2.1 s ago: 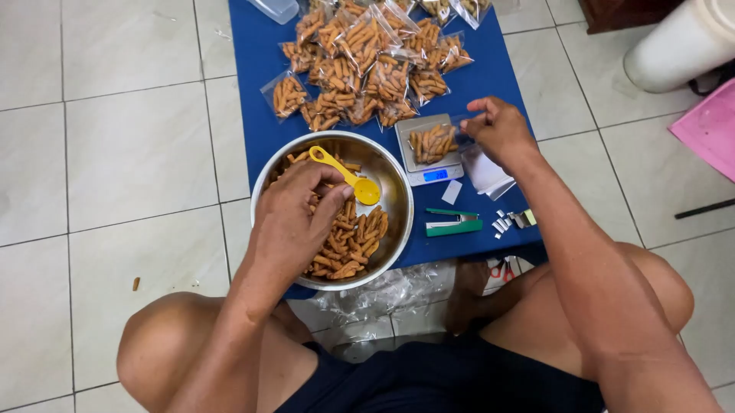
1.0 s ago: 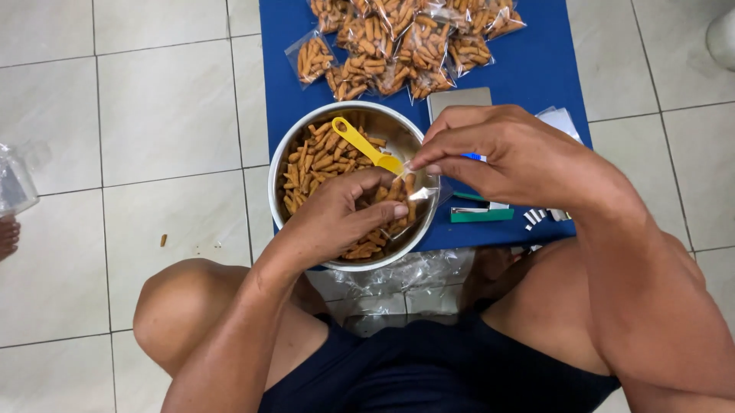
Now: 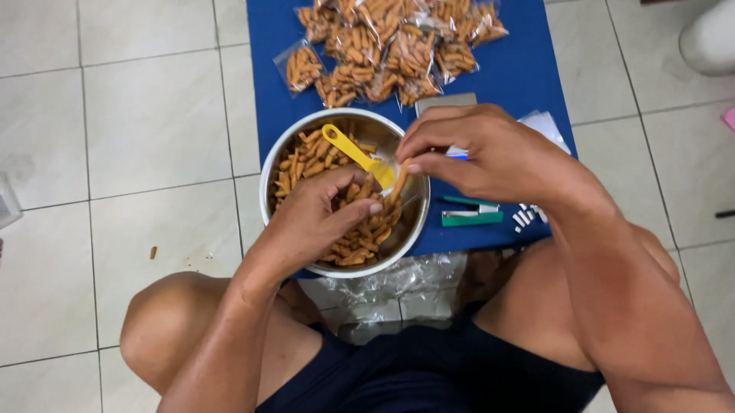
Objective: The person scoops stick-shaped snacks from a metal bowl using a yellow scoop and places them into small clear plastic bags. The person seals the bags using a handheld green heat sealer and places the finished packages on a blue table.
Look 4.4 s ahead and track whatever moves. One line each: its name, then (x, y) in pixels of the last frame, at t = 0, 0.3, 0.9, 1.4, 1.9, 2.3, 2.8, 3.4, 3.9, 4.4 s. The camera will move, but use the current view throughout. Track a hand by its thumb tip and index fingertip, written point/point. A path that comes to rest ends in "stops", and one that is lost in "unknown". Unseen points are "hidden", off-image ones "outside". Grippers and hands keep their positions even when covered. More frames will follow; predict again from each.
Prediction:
clear plastic bag of stick snacks: (377, 197) (369, 169) (388, 180) (386, 185) (375, 182) (376, 188) (393, 180) (384, 165) (392, 173) (391, 191)
left hand: (379, 200)/(380, 200) (339, 177)/(343, 171) (375, 170)/(379, 148) (363, 153)/(373, 159) (366, 151)/(375, 156) (363, 149)/(375, 166) (402, 196)/(404, 175) (398, 182)/(401, 165) (413, 194)/(414, 169) (373, 165)/(383, 162)
right hand: (409, 166)/(399, 166) (426, 152)/(414, 152) (409, 154)/(404, 161) (408, 153)/(409, 157) (402, 160)/(405, 156) (403, 156)/(407, 172) (410, 141)/(410, 152) (424, 143)/(416, 128) (428, 147)/(419, 147) (417, 157)/(409, 161)

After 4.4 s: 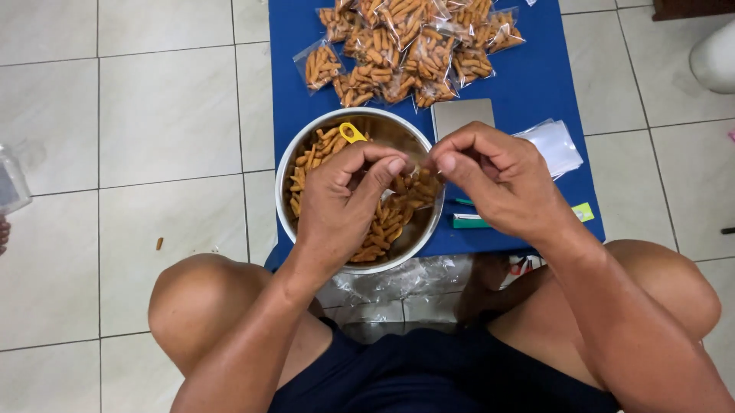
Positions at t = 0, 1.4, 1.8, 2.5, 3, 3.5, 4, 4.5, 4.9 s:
clear plastic bag of stick snacks: (413, 189) (414, 212) (433, 226) (410, 193) (405, 199) (415, 209) (405, 195) (410, 201) (405, 204)
left hand: (399, 162)/(408, 161) (397, 170)/(405, 158) (390, 183)/(414, 184) (403, 176)/(406, 174) (391, 169)/(399, 165) (382, 175)/(397, 173) (385, 173)/(395, 162) (389, 174)/(398, 172) (381, 169)/(393, 167)
right hand: (441, 157)/(431, 161) (433, 173)/(423, 158) (455, 177)/(445, 180) (436, 175)/(448, 130) (429, 169)/(423, 167) (438, 168)/(426, 160) (423, 184)/(422, 134) (429, 168)/(421, 169) (428, 164)/(418, 176)

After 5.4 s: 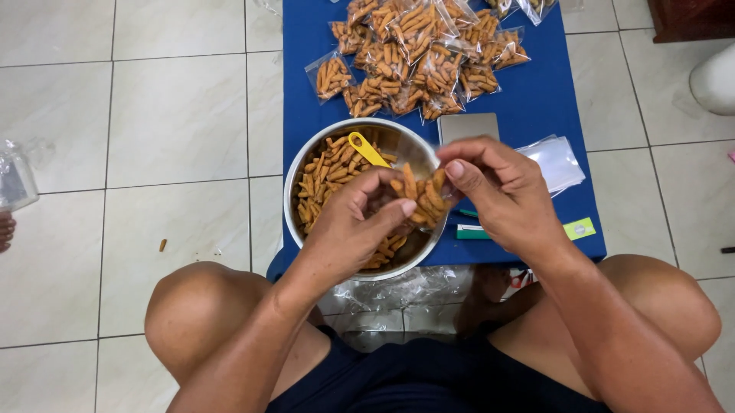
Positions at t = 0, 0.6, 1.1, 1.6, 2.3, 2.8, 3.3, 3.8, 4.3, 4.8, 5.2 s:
clear plastic bag of stick snacks: (419, 196) (419, 205) (424, 211) (428, 214) (432, 219) (429, 222) (427, 203) (421, 196) (420, 200) (419, 200) (416, 212)
left hand: (414, 204)/(414, 186) (409, 206)/(414, 200) (414, 218)/(422, 204) (417, 222)/(425, 202) (419, 219)/(417, 207) (421, 221)/(423, 208) (409, 202)/(411, 189) (407, 200)/(408, 185) (409, 204)/(410, 188) (410, 206)/(409, 192) (422, 216)/(422, 198)
right hand: (455, 160)/(441, 157) (457, 196)/(447, 174) (475, 190)/(454, 189) (465, 196)/(441, 191) (458, 194)/(451, 197) (447, 189)/(439, 186) (484, 178)/(437, 178) (449, 193)/(444, 182) (446, 187)/(447, 188) (442, 190)/(438, 189) (432, 193)/(418, 188)

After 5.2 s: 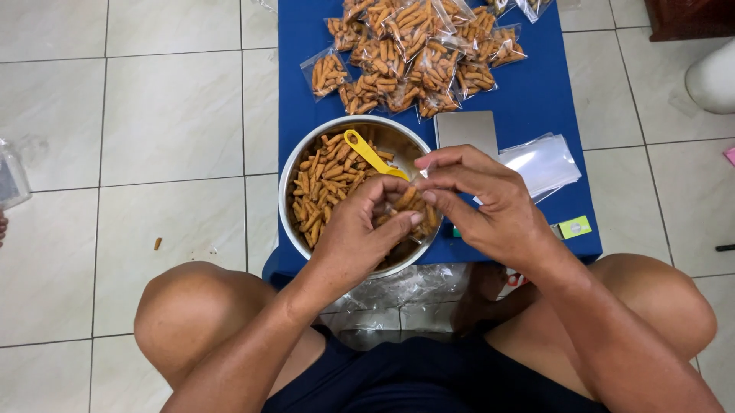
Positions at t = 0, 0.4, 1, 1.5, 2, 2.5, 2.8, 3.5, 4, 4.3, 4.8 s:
clear plastic bag of stick snacks: (412, 209) (412, 215) (414, 207) (425, 197) (399, 195) (404, 204) (412, 211) (405, 223) (412, 229) (402, 215) (391, 212)
left hand: (418, 213)/(418, 194) (420, 212)/(417, 214) (418, 207)/(421, 199) (407, 192)/(411, 169) (371, 167)/(382, 169) (405, 192)/(389, 155) (402, 187)/(400, 168) (392, 174)/(399, 166) (385, 186)/(401, 179) (396, 184)/(393, 150) (389, 174)/(394, 169)
right hand: (429, 190)/(414, 185) (434, 200)/(419, 195) (454, 183)/(447, 179) (454, 179)/(454, 178) (440, 173)/(434, 161) (421, 177)/(414, 176) (427, 178)/(419, 178) (420, 183)/(415, 177) (452, 186)/(433, 190) (428, 180)/(423, 168) (415, 194)/(414, 158)

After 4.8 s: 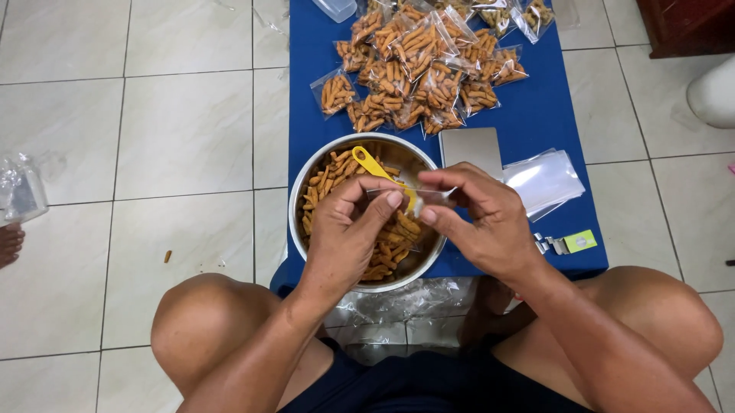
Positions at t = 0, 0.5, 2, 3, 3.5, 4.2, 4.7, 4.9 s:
clear plastic bag of stick snacks: (399, 227) (403, 232) (394, 231) (366, 224) (364, 236) (370, 241) stops
green stapler-style sealer: (471, 246) (471, 246) hidden (481, 242) (507, 226) (424, 238) (418, 234) (415, 230)
left hand: (397, 191)/(402, 186) (396, 189)/(403, 180) (395, 186)/(405, 187) (361, 184)/(368, 191) (377, 195)/(384, 210) (389, 213)/(391, 221) (388, 212)/(385, 226) (391, 212)/(382, 229)
right hand: (422, 210)/(421, 175) (435, 199)/(427, 198) (424, 201)/(422, 205) (480, 255)/(476, 212) (505, 235)/(495, 217) (415, 250)/(407, 221) (408, 243)/(409, 230) (401, 240)/(405, 228)

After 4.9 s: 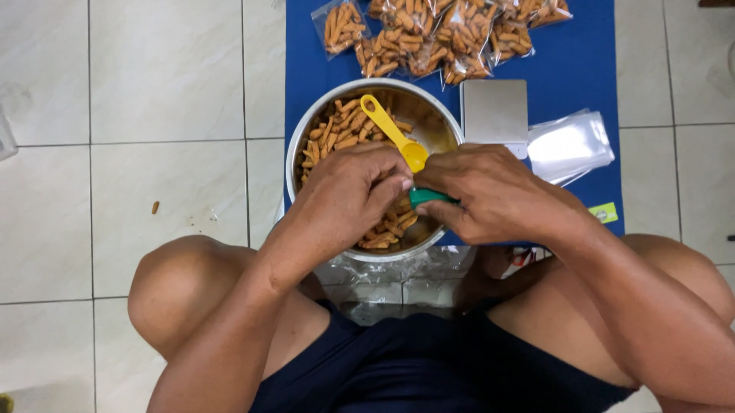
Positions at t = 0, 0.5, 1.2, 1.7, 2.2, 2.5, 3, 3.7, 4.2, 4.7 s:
clear plastic bag of stick snacks: (395, 215) (398, 212) (407, 224) (405, 216) (422, 222) (426, 220) (444, 175) (445, 6) stops
green stapler-style sealer: (434, 197) (450, 211) (445, 208) (467, 187) (479, 202) (498, 204) stops
left hand: (411, 177)/(400, 195) (400, 170)/(412, 177) (413, 180)/(421, 192) (401, 174)/(415, 179) (420, 192)/(432, 184) (426, 187)/(432, 181) (422, 153)/(408, 116) (396, 156)/(393, 140) (416, 170)/(412, 160) (406, 167)/(403, 153)
right hand: (418, 207)/(422, 193) (432, 222)/(430, 204) (431, 216)/(426, 203) (452, 200)/(441, 168) (468, 211)/(476, 180) (500, 198)/(501, 180) (484, 158)/(475, 172) (576, 98)/(572, 97) (566, 152)/(562, 161) (540, 179)/(568, 172)

